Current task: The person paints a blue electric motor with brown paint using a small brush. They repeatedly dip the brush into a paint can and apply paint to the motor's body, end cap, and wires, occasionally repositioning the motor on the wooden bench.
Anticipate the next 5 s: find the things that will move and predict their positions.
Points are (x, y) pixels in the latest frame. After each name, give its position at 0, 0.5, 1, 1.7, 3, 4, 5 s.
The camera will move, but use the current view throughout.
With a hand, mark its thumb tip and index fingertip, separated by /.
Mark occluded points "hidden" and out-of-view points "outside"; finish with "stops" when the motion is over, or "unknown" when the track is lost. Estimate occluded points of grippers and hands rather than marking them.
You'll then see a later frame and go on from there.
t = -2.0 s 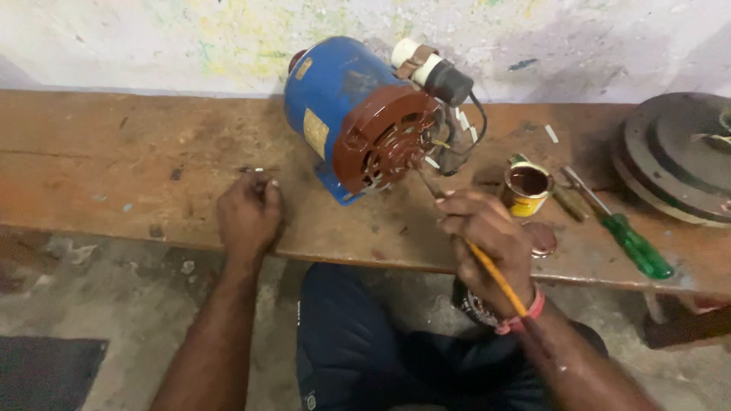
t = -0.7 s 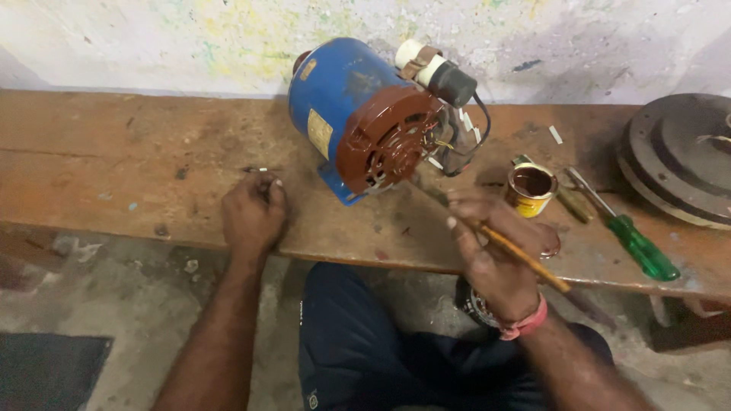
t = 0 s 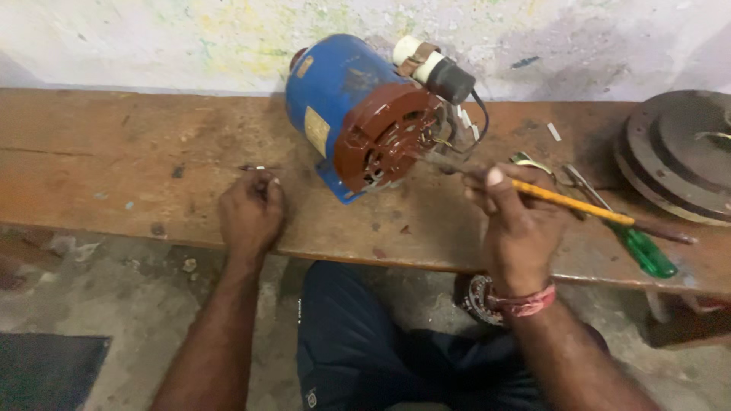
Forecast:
orange-handled paintbrush: (551, 196) (534, 215) (546, 208) (511, 266) (474, 237) (449, 304) (415, 292)
right hand: (493, 176)/(493, 169) (460, 188)/(467, 176) (458, 188)/(467, 176) (456, 208)/(462, 202) (442, 220)/(447, 202) (420, 257)/(421, 245) (389, 255)/(385, 218)

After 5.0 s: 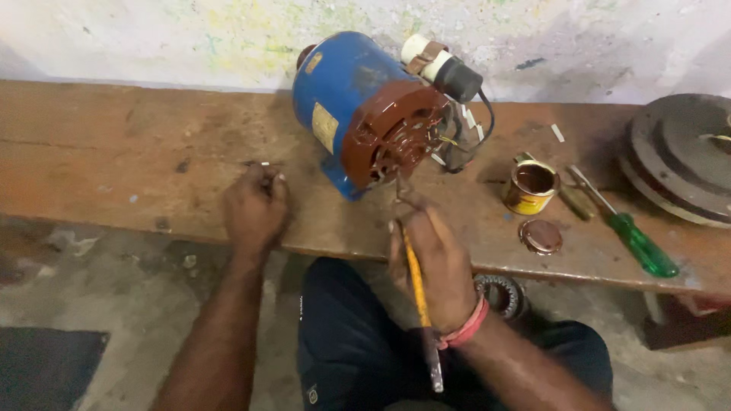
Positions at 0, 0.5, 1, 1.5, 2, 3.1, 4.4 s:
orange-handled paintbrush: (417, 285) (423, 315) (348, 296) (407, 298) (397, 268) (386, 240) (381, 293)
left hand: (280, 179)/(274, 176) (381, 266)/(376, 231) (388, 234)/(391, 209) (406, 243)/(415, 210) (413, 222)/(426, 184) (411, 183)/(421, 156) (390, 241)/(391, 220)
right hand: (392, 249)/(388, 212) (399, 280)/(401, 262) (459, 253)/(462, 232) (447, 253)/(453, 234) (446, 256)/(452, 236) (447, 257)/(454, 239) (443, 253)/(451, 232)

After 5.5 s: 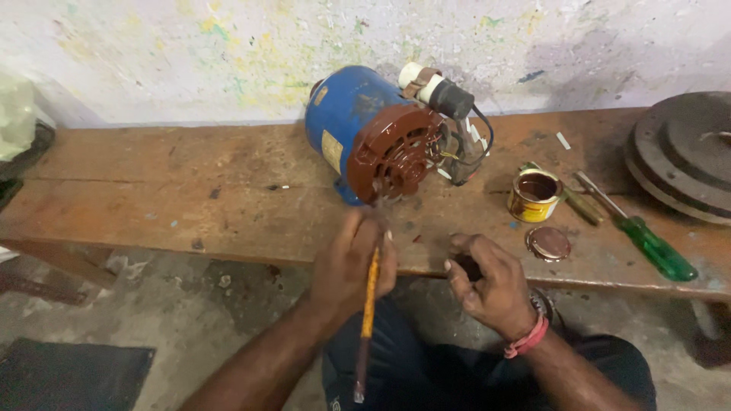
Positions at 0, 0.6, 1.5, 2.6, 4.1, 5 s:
orange-handled paintbrush: (370, 295) (372, 295) (443, 325) (636, 152) (548, 261) (501, 232)
left hand: (387, 244)/(383, 225) (391, 237)/(383, 219) (447, 300)/(461, 266) (351, 67)/(359, 70) stops
right hand: (450, 262)/(456, 244) (451, 262)/(456, 241) (460, 288)/(460, 257) (558, 181)/(561, 172) (494, 232)/(490, 214) (464, 209)/(455, 201)

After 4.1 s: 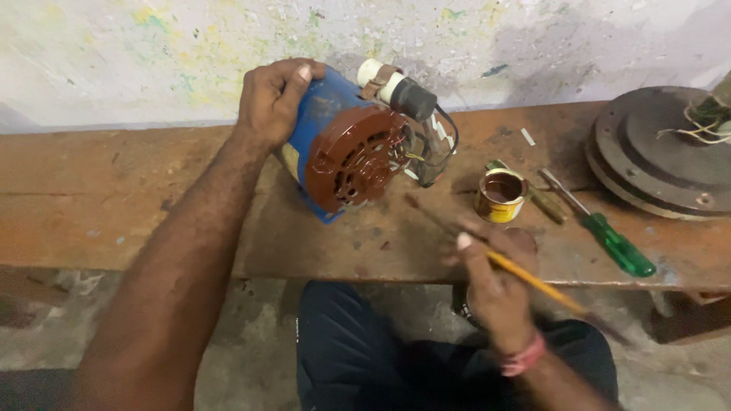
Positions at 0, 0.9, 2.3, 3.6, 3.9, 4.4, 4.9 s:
orange-handled paintbrush: (520, 272) (473, 240) (424, 297) (405, 301) (398, 303) (389, 300) (395, 292)
right hand: (465, 243)/(460, 223) (434, 217)/(425, 208) (392, 254)/(388, 233) (380, 282)/(364, 255) (373, 277)/(360, 245) (352, 255)/(371, 256) (354, 252)/(373, 246)

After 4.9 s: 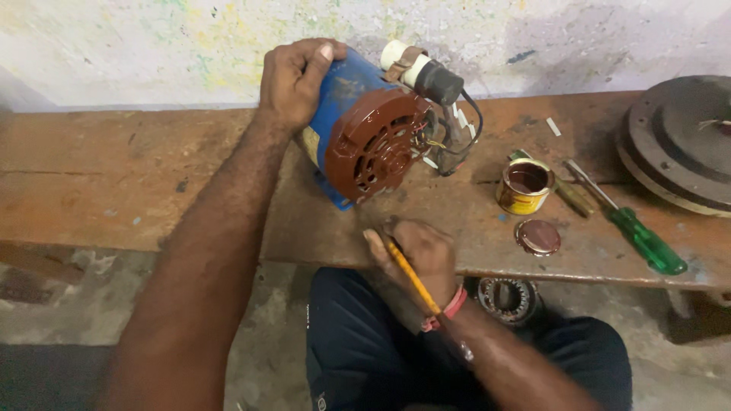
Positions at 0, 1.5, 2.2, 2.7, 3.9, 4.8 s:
orange-handled paintbrush: (413, 279) (445, 288) (431, 294) (432, 294) (422, 293) (430, 279)
left hand: (330, 47)/(339, 50) (150, 189)/(219, 133) (235, 184)/(245, 173) (243, 186)/(255, 175) (252, 189)/(264, 178) (259, 186)/(268, 175)
right hand: (373, 236)/(392, 231) (404, 257)/(395, 243) (402, 250)/(395, 233) (398, 252)/(397, 244) (398, 270)/(396, 257) (409, 238)/(401, 227)

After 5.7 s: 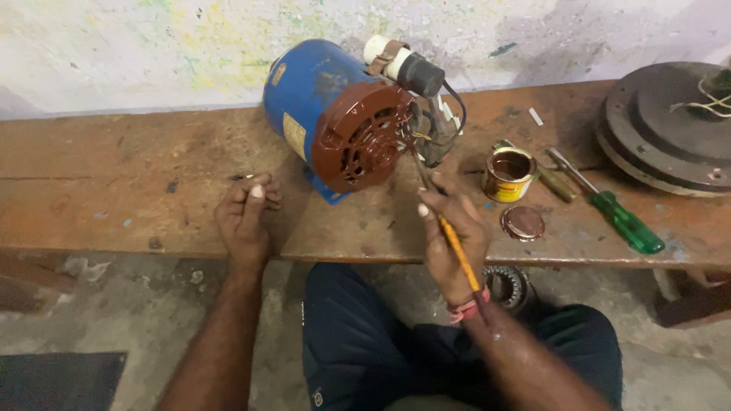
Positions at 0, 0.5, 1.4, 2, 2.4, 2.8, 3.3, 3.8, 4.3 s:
orange-handled paintbrush: (455, 243) (463, 250) (643, 145) (652, 160) (657, 177) (477, 227) (449, 220) (456, 226) (463, 220)
right hand: (421, 210)/(417, 195) (425, 212)/(427, 195) (546, 161)/(558, 155) (607, 149)/(608, 165) (626, 155)/(625, 159) (453, 187)/(448, 167) (429, 191)/(425, 180) (432, 193)/(431, 179) (431, 186)/(428, 175)

